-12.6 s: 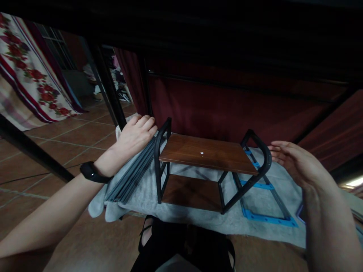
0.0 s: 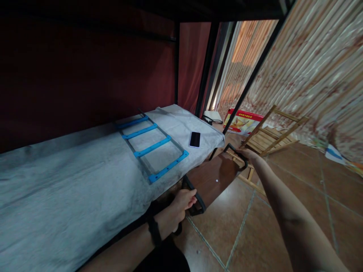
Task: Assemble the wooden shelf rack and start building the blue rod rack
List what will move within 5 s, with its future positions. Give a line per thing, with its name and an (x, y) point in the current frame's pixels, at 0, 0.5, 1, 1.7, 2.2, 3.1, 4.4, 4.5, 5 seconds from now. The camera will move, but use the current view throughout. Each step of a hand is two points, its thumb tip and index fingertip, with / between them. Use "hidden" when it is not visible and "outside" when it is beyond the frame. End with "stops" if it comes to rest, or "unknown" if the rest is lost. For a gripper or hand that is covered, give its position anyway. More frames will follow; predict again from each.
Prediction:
wooden two-tier shelf rack with black frame: (216, 181) (207, 177) (204, 176) (205, 175) (199, 179) stops
ladder-shaped rod frame with blue connectors: (150, 144) (150, 144) (150, 144) (150, 144) (150, 144) (150, 146) (58, 206) (63, 203) (60, 204)
left hand: (196, 192)/(194, 195) (196, 184)/(192, 191) (195, 181)/(192, 184) (192, 182)/(191, 187) (139, 196)/(142, 198) outside outside outside outside

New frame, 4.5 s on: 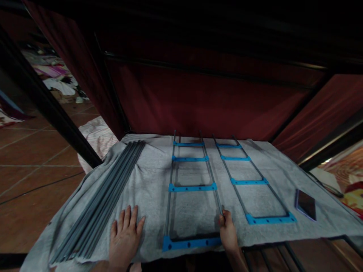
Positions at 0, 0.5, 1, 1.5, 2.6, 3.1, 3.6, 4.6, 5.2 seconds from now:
ladder-shaped rod frame with blue connectors: (193, 187) (190, 186) (185, 189) (181, 191) (178, 191) stops
gray metal rod: hidden hidden hidden hidden hidden hidden hidden (198, 181) (249, 144)
left hand: (137, 226)/(142, 214) (142, 224)/(142, 209) (141, 222)/(137, 208) (141, 222)/(138, 208) (153, 218)/(151, 207) (119, 202)/(115, 196) (117, 201)/(118, 195) (178, 216)/(177, 217) (149, 182)/(146, 176)
right hand: (221, 215)/(220, 214) (218, 213)/(217, 210) (213, 218)/(213, 217) (208, 219)/(208, 218) (205, 219)/(204, 216) (207, 220)/(206, 216) (209, 221)/(206, 216) (205, 203)/(202, 201) (223, 150)/(224, 150)

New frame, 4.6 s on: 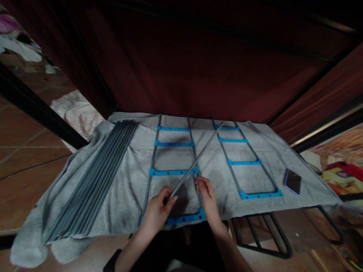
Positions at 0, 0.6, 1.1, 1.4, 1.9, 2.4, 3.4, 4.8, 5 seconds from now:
gray metal rod: (195, 163) (255, 122) (230, 91) (225, 89) (219, 79) (217, 75) (217, 74) (221, 65) (217, 66)
left hand: (174, 197)/(173, 197) (142, 163)/(138, 157) (148, 169)/(145, 159) (150, 170)/(147, 159) (151, 172)/(151, 161) stops
right hand: (202, 184)/(198, 182) (225, 130)/(226, 130) (203, 115)/(203, 115) (201, 113)/(200, 115) (195, 114)/(192, 116) (195, 110)/(193, 114) (196, 112)/(194, 113) (194, 119)/(192, 122) (194, 135)/(195, 131)

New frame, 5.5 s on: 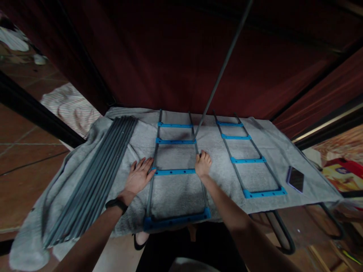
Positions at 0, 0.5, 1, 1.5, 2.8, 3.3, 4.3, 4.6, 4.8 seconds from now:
gray metal rod: (223, 68) (223, 68) (223, 68) (223, 68) (217, 58) (217, 55) (222, 71) stops
left hand: (154, 171)/(154, 161) (154, 171)/(154, 162) (154, 171)/(154, 162) (114, 184)/(111, 176) (192, 144)/(194, 139) (192, 143)/(194, 139) (107, 191)/(107, 185) (108, 189)/(108, 189) (110, 191)/(106, 190)
right hand: (198, 156)/(201, 151) (205, 160)/(204, 157) (202, 175)/(199, 171) (209, 187)/(206, 180) (201, 179)/(196, 179) (202, 176)/(196, 178) (208, 186)/(203, 184) stops

